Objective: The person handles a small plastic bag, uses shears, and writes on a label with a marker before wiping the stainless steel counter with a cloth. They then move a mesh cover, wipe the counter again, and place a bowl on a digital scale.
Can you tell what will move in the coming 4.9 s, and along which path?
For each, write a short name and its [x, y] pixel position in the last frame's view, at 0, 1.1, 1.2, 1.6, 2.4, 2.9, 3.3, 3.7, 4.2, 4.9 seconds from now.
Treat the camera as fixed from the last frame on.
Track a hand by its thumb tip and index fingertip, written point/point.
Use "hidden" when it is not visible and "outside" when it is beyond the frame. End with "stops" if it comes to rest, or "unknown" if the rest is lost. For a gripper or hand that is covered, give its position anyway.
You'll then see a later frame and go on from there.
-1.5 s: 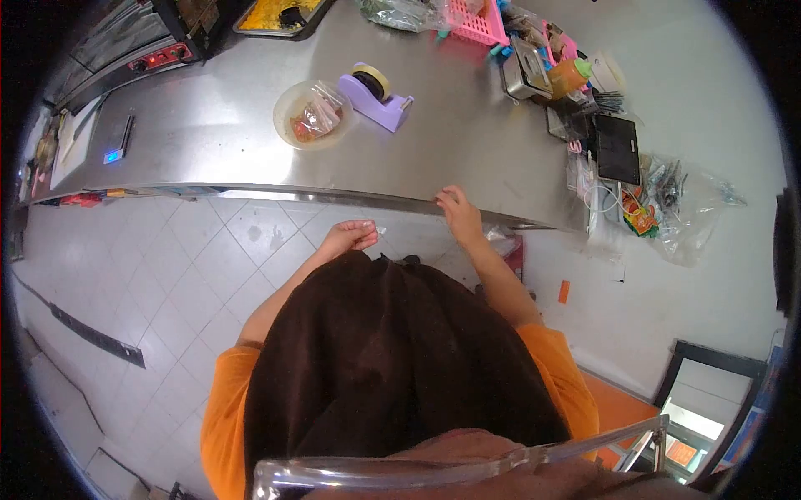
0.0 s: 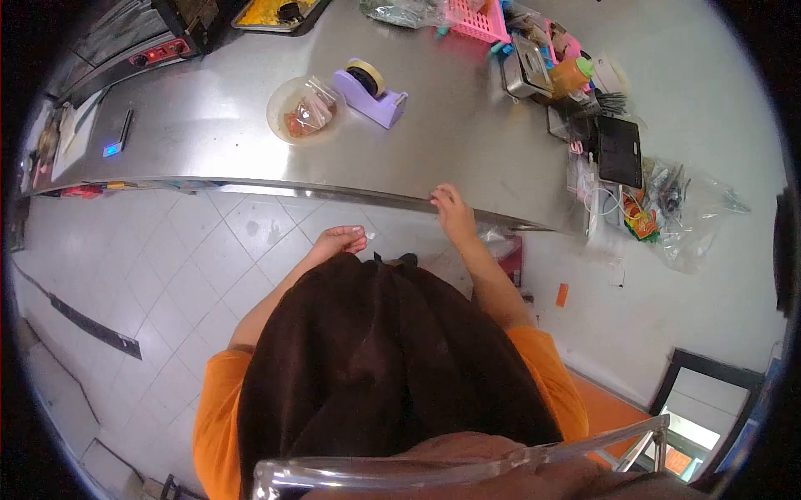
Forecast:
clear tape scraps: [369, 235] [362, 234] [360, 234] [366, 233] [359, 233] [365, 232] [366, 232] [380, 237] [381, 242] [230, 233]
left hand: [359, 231]/[362, 232] [350, 228]/[354, 229] [348, 228]/[352, 229] [355, 228]/[359, 228] [348, 227]/[352, 227] [356, 227]/[358, 227] [358, 227]/[360, 227] [375, 237]/[377, 233] [368, 239]/[373, 233] [241, 234]/[241, 224]
right hand: [436, 203]/[437, 196] [438, 210]/[439, 205] [442, 205]/[442, 199] [437, 200]/[436, 195] [432, 211]/[434, 205] [433, 196]/[425, 204] [429, 211]/[431, 217] [413, 245]/[415, 247] [415, 249]/[400, 244] [276, 234]/[244, 230]

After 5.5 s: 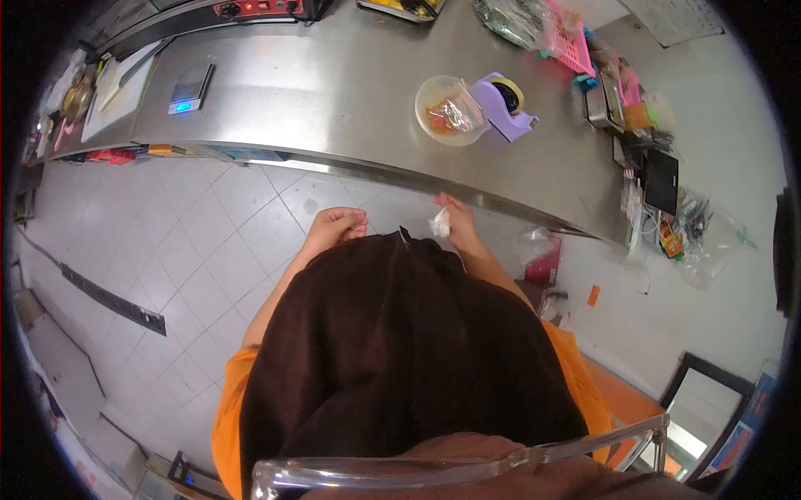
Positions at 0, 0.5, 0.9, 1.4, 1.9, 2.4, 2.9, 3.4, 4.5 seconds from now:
crumpled white tissue: [439, 222] [436, 205] [434, 202] [454, 219] [460, 217] [465, 214] hidden hidden hidden
left hand: [360, 215]/[364, 216] [354, 229]/[358, 229] stops
right hand: [442, 198]/[439, 196] [448, 184]/[446, 183] [448, 183]/[446, 183] [459, 188]/[464, 183] [464, 184]/[466, 184] [468, 177]/[466, 171] stops

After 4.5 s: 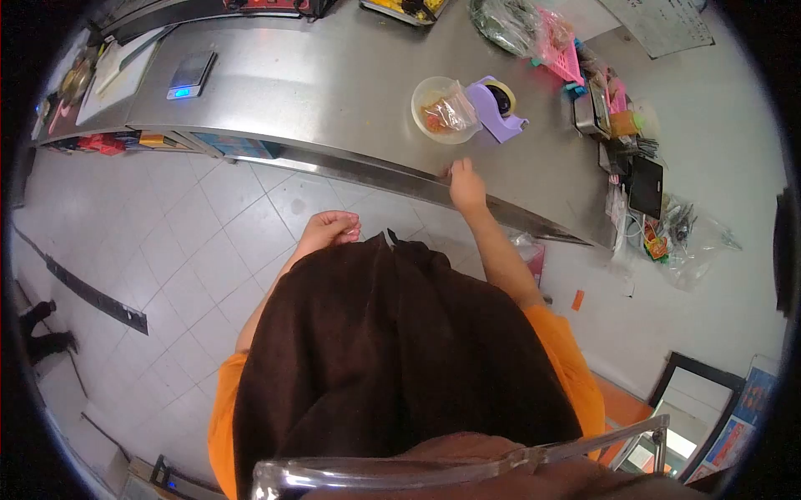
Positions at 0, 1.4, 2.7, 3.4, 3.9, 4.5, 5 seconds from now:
crumpled white tissue: hidden [454, 216] [449, 212] hidden hidden hidden [573, 344]
clear tape scraps: hidden hidden hidden [483, 223] [578, 297] [596, 307] hidden
left hand: [353, 218]/[356, 220] [348, 217]/[351, 217] [350, 212]/[353, 213] [484, 222]/[484, 218] [575, 290]/[573, 293] [601, 307]/[590, 301] [606, 276]/[600, 274]
right hand: [456, 174]/[455, 170] [454, 185]/[455, 180] [461, 189]/[462, 188] [489, 234]/[487, 229] [583, 302]/[587, 301] [599, 312]/[600, 312] [582, 342]/[579, 343]

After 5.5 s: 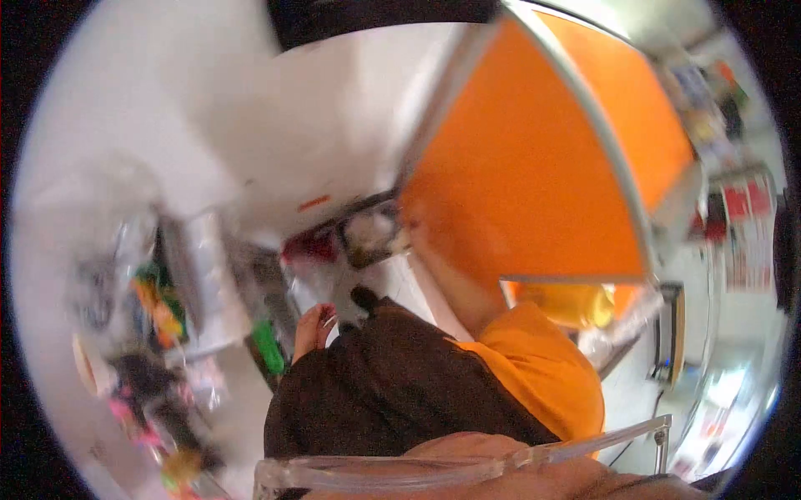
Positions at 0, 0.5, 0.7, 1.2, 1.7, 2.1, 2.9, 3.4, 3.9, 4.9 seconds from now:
crumpled white tissue: [400, 240] [454, 374] [483, 393] [532, 416] [509, 445] hidden hidden outside outside outside
left hand: [318, 307]/[326, 304] [402, 308]/[402, 305] [400, 285]/[403, 288] [540, 304]/[534, 306] [566, 337]/[557, 338] [537, 397]/[530, 393] outside outside outside outside
right hand: [399, 223]/[400, 224] [461, 357]/[461, 355] [489, 391]/[484, 390] [531, 421]/[530, 417] [510, 449]/[515, 445] outside outside outside outside outside

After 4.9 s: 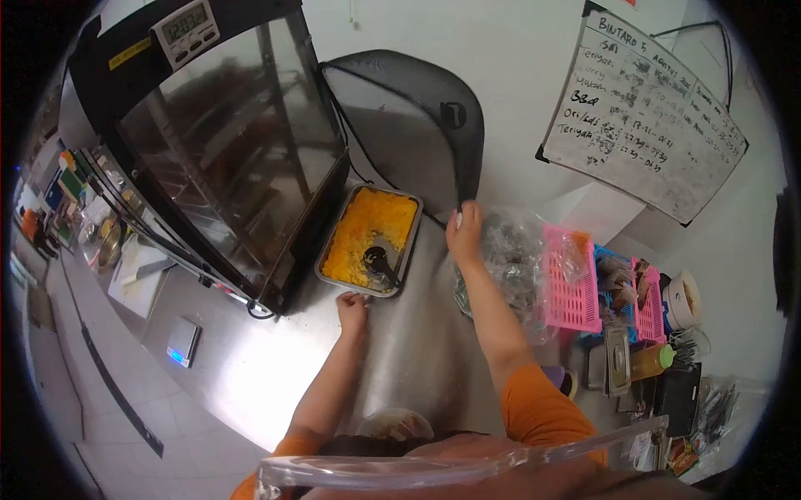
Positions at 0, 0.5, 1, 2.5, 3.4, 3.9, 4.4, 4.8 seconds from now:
crumpled white tissue: [458, 220] [453, 277] [446, 329] [358, 344] hidden hidden [367, 349] [414, 359]
black mesh food cover: [407, 129] [380, 208] [372, 255] [373, 214] [368, 227] [369, 227] [363, 245] [376, 254]
left hand: [358, 292]/[356, 292] [283, 242]/[327, 220] [335, 329]/[340, 330] [333, 246]/[355, 234] [319, 266]/[339, 274] [314, 266]/[336, 270] [314, 304]/[338, 295] [331, 327]/[351, 327]
right hand: [457, 212]/[462, 204] [461, 263]/[466, 253] [453, 311]/[449, 300] [368, 347]/[362, 343] [349, 305]/[352, 288] [312, 290]/[311, 281] [377, 347]/[370, 348] [430, 369]/[417, 362]

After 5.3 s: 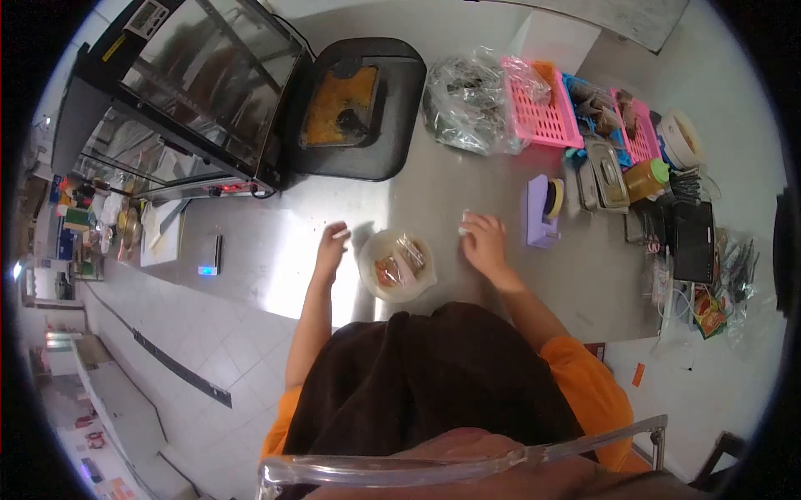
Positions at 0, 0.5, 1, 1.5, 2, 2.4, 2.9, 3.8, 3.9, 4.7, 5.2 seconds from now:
purple tape dispenser: [543, 210] [543, 210] [543, 210] [543, 210] [543, 210] [543, 210] [543, 207] [489, 172] stops
translucent plastic bowl: [398, 265] [394, 266] [488, 297] [587, 359] [588, 350] [517, 320] [424, 273] [408, 275] [405, 280] [421, 296] [446, 289]
small plastic bag with orange sauce: [400, 262] [404, 272] [560, 414] hidden hidden hidden hidden hidden hidden hidden hidden
crumpled white tissue: [466, 224] [490, 220] stops
left hand: [347, 233]/[342, 225] [373, 290]/[368, 278] [462, 309]/[462, 293] [580, 371]/[577, 358] [578, 372]/[572, 358] [496, 348]/[487, 338] [401, 303]/[395, 296] [390, 305]/[380, 301] [388, 315]/[379, 311] [404, 331]/[395, 326] [427, 325]/[420, 314]
right hand: [469, 234]/[465, 224] [417, 279]/[422, 273] [566, 432]/[565, 431] [636, 434]/[639, 437] [612, 375]/[612, 360] [575, 349]/[570, 340] [532, 238]/[560, 223] [518, 212]/[520, 203] [536, 175]/[540, 168] [532, 155]/[532, 155] [521, 213]/[522, 212]

